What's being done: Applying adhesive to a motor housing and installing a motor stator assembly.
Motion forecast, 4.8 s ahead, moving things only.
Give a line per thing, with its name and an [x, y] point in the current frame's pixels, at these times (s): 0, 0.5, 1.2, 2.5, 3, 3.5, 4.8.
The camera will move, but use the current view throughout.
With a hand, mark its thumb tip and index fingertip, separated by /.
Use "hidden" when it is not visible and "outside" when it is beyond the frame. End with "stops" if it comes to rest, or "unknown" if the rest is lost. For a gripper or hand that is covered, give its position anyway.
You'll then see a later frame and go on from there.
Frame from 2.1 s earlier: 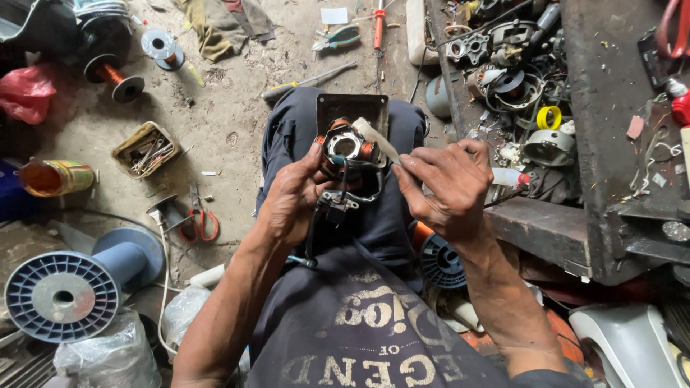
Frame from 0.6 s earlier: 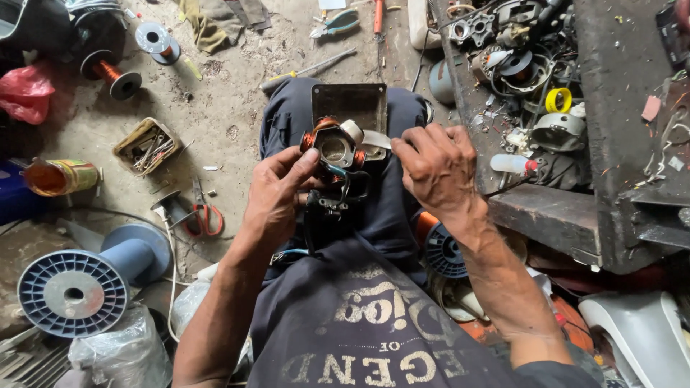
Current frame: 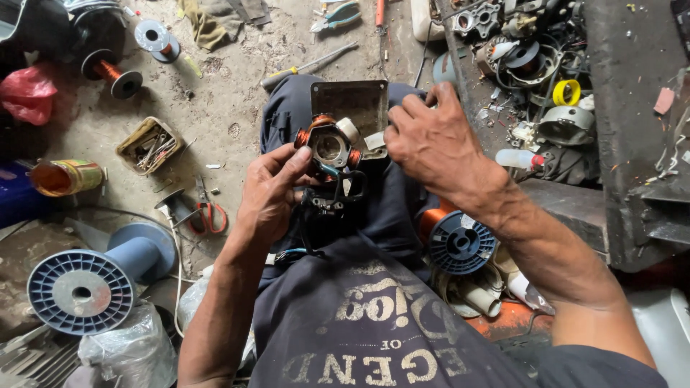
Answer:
motor stator with copper coils and wires: [328, 145] [328, 145] [325, 145] [333, 144] [349, 150] [351, 150] [356, 157]
flat whitish applicator strip: [376, 140] [378, 123] [368, 139] [400, 127] [388, 128] [393, 126] [382, 136]
left hand: [306, 148]/[316, 155] [303, 147]/[314, 151] [298, 148]/[311, 154] [315, 149]/[323, 146] [331, 166]/[340, 155] [340, 173]/[343, 151] [359, 189]/[352, 158]
right hand: [400, 129]/[403, 131] [407, 115]/[407, 122] [377, 138]/[383, 135] [421, 131]/[421, 125] [426, 129]/[416, 130] [428, 125]/[422, 128] [403, 150]/[409, 150]

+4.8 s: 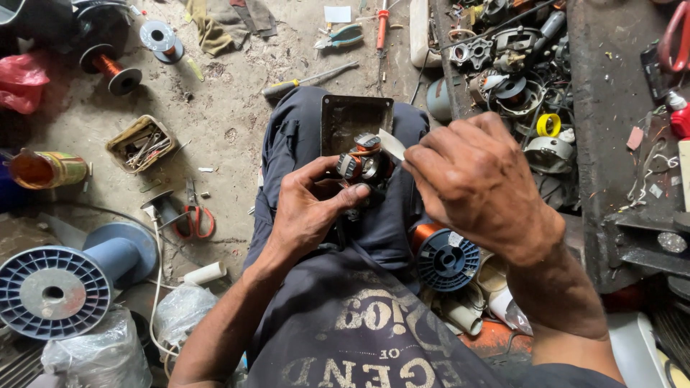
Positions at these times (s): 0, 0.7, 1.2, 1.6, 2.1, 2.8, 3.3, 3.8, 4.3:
motor stator with copper coils and wires: [363, 164] [364, 164] [362, 163] [363, 163] [354, 160] [338, 153] stops
flat whitish applicator strip: [394, 145] [396, 140] [395, 136] [396, 136] [394, 130] [389, 139] [390, 129] [375, 153] [373, 147]
left hand: [365, 195]/[359, 165] [361, 196]/[358, 167] [359, 194]/[356, 168] [359, 192]/[356, 167] [340, 168]/[341, 162] [314, 155]/[328, 154] stops
right hand: [412, 160]/[418, 160] [412, 149]/[417, 146] [422, 140]/[419, 140] [425, 141]/[422, 141] [413, 132]/[415, 126] [402, 144]/[402, 130] [407, 135]/[404, 127] [395, 155]/[395, 156] [389, 144]/[384, 151]

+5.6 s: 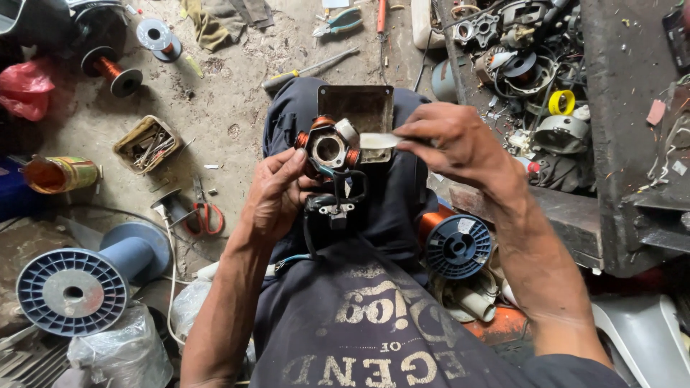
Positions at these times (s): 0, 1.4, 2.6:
motor stator with copper coils and wires: [328, 148] [350, 152] [348, 147]
flat whitish applicator strip: [382, 140] [392, 128] [398, 137]
left hand: [298, 154]/[316, 153] [320, 158]/[342, 159] [318, 155]/[342, 134]
right hand: [402, 140]/[398, 140] [424, 140]/[417, 130] [429, 151]/[424, 146]

